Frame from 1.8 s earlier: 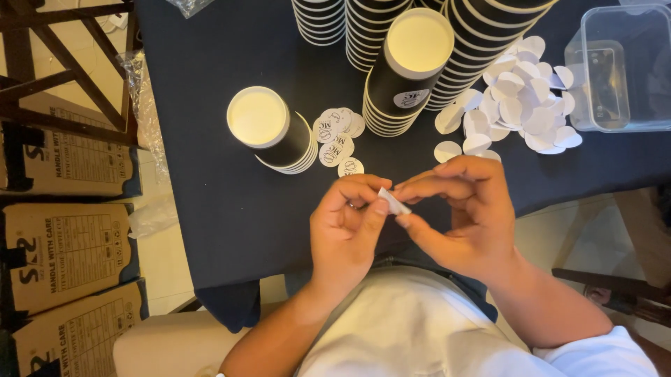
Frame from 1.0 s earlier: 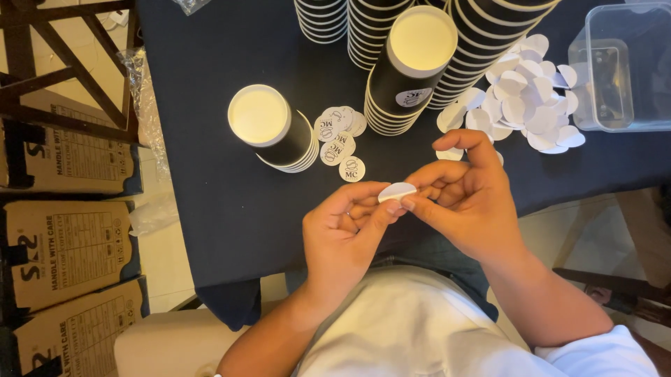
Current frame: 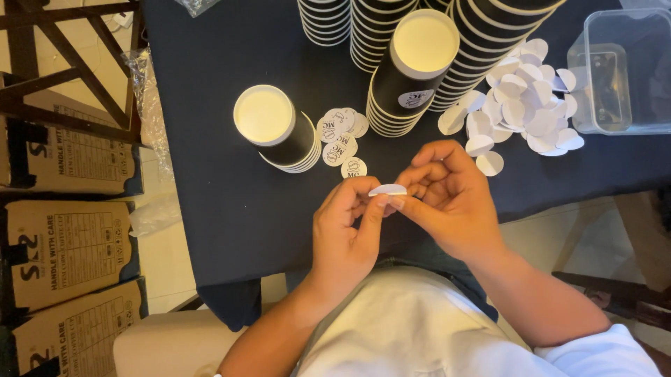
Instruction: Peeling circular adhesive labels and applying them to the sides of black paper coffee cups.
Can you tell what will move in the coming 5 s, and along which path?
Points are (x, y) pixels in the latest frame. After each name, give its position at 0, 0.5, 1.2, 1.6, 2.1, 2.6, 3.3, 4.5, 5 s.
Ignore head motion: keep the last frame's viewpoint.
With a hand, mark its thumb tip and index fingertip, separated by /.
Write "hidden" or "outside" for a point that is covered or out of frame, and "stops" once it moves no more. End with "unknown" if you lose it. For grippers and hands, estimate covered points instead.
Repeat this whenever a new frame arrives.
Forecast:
round white MC label: (388, 191) (386, 198) (387, 185) (301, 152) (439, 110) (451, 149) (418, 205) (396, 197) (397, 195)
black paper cup: (275, 127) (275, 127) (297, 133) (332, 176) (343, 146) (392, 215) (390, 185) (381, 182) (389, 183)
short stack of black paper cups: (289, 150) (289, 150) (305, 160) (332, 196) (294, 150) stops
left hand: (381, 196)/(384, 195) (379, 195)/(382, 194) (330, 170)/(266, 129) (363, 194)/(317, 137) (328, 163)/(236, 128) (407, 266)/(365, 179) (379, 183)/(386, 155) (383, 189)/(377, 161) (381, 189)/(392, 163)
right hand: (393, 200)/(416, 166) (401, 227)/(401, 153) (400, 175)/(398, 180) (313, 146)/(315, 146) (467, 130)/(454, 101) (458, 145)/(407, 149) (431, 199)/(429, 204) (411, 202)/(406, 198) (523, 126)/(523, 128)

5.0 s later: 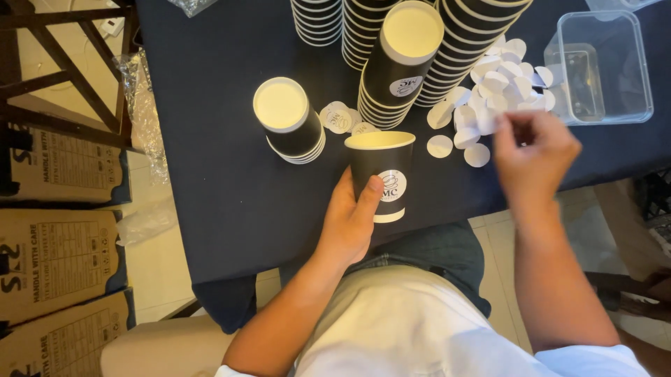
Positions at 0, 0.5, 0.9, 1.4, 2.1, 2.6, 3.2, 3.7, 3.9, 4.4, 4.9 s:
round white MC label: (390, 185) (396, 196) (393, 193) (417, 56) (405, 87) stops
black paper cup: (382, 174) (390, 180) (377, 171) (432, 2) (398, 55) stops
short stack of black paper cups: (295, 140) (295, 140) (295, 140) (295, 140) (311, 170) (300, 178) (302, 183) (297, 174) (301, 171) (274, 126) (276, 116)
black paper cup: (287, 117) (287, 117) (287, 117) (287, 117) (313, 144) (309, 135) (313, 150) (312, 137) (316, 129) (325, 111) (331, 189)
left hand: (375, 178)/(384, 155) (382, 184)/(385, 154) (385, 198)/(370, 155) (370, 197)/(357, 175) (333, 176)/(292, 140) (321, 175)/(298, 157) (334, 189)/(304, 140) (337, 185)/(308, 129) (341, 175)/(302, 125) (308, 146)/(249, 114) (358, 215)/(303, 159)
right hand: (504, 119)/(505, 121) (406, 178)/(408, 125) (411, 185)/(399, 157) (413, 35)/outside (301, 181)/(299, 94) (275, 154)/(309, 106) (289, 169)/(301, 115) (291, 152)/(306, 97) (292, 137)/(313, 87) (310, 132)/(357, 47) (389, 201)/(354, 180)

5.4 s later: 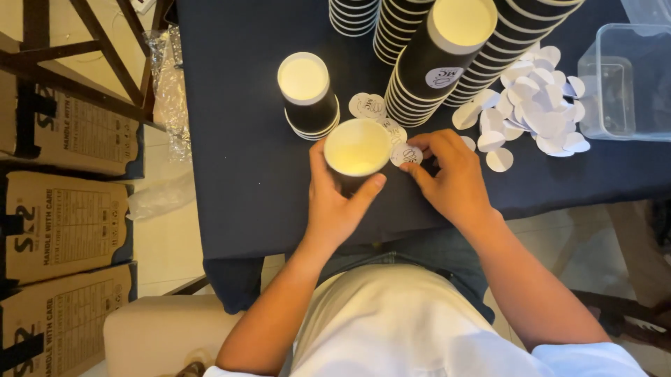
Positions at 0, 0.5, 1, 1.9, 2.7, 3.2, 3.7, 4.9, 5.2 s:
black paper cup: (356, 157) (358, 142) stops
round white MC label: (406, 156) (427, 154) (424, 180) (433, 173) (432, 171) (437, 173) (439, 178) (444, 190) (442, 192)
left hand: (389, 179)/(341, 136) (379, 196)/(336, 175) (412, 190)/(412, 176) (426, 190)/(431, 176) (424, 189)/(433, 176) (425, 191)/(436, 176) (426, 193)/(436, 181) (427, 208)/(441, 196) (429, 208)/(437, 192)
right hand: (405, 165)/(411, 145) (430, 153)/(439, 137) (424, 180)/(441, 175) (438, 191)/(450, 183) (436, 192)/(447, 183) (432, 194)/(446, 183) (431, 194)/(445, 185) (432, 211)/(449, 200) (433, 212)/(450, 203)

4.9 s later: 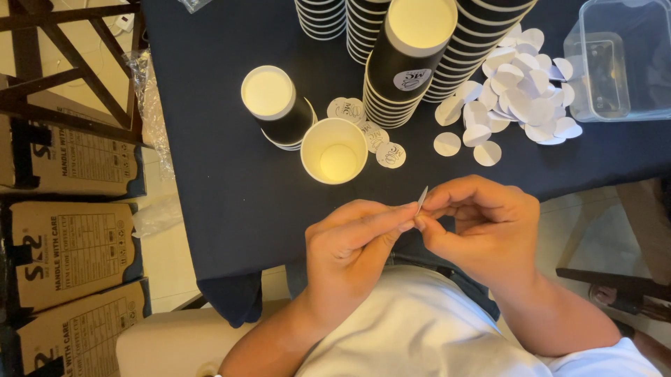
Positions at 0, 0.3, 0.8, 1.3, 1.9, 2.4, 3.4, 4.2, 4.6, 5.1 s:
round white MC label: (421, 200) (419, 203) (417, 208) (418, 209) (419, 212) (415, 218) stops
left hand: (402, 222)/(415, 210) (405, 221)/(411, 206) (405, 228)/(409, 211) (407, 230)/(411, 217) (407, 232)/(411, 219) (404, 233)/(409, 220) (408, 242)/(400, 223) stops
right hand: (414, 220)/(429, 209) (414, 222)/(430, 213) (413, 226)/(426, 216) (416, 230)/(428, 220) (413, 231)/(428, 222) (413, 235)/(426, 225) stops

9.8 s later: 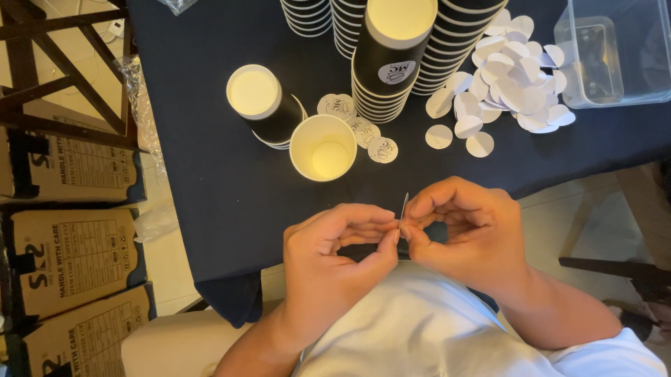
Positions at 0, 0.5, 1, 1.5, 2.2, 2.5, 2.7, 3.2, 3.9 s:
round white MC label: (404, 210) (404, 211) (400, 218) (396, 210) (394, 201) (392, 206) (394, 216) (399, 196) (398, 197)
left hand: (396, 236)/(391, 219) (395, 233)/(393, 222) (392, 233)/(388, 226) (389, 225)/(367, 231) (388, 217)/(384, 182) (396, 221)/(394, 193) (392, 218)/(397, 205) (398, 210)/(400, 197) (390, 206)/(398, 193)
right hand: (404, 232)/(415, 218) (403, 231)/(418, 218) (400, 239)/(408, 214) (394, 236)/(418, 205) (410, 210)/(443, 172) (413, 224)/(437, 211) (419, 235)/(456, 222) (402, 209)/(438, 158) (400, 212)/(430, 156)

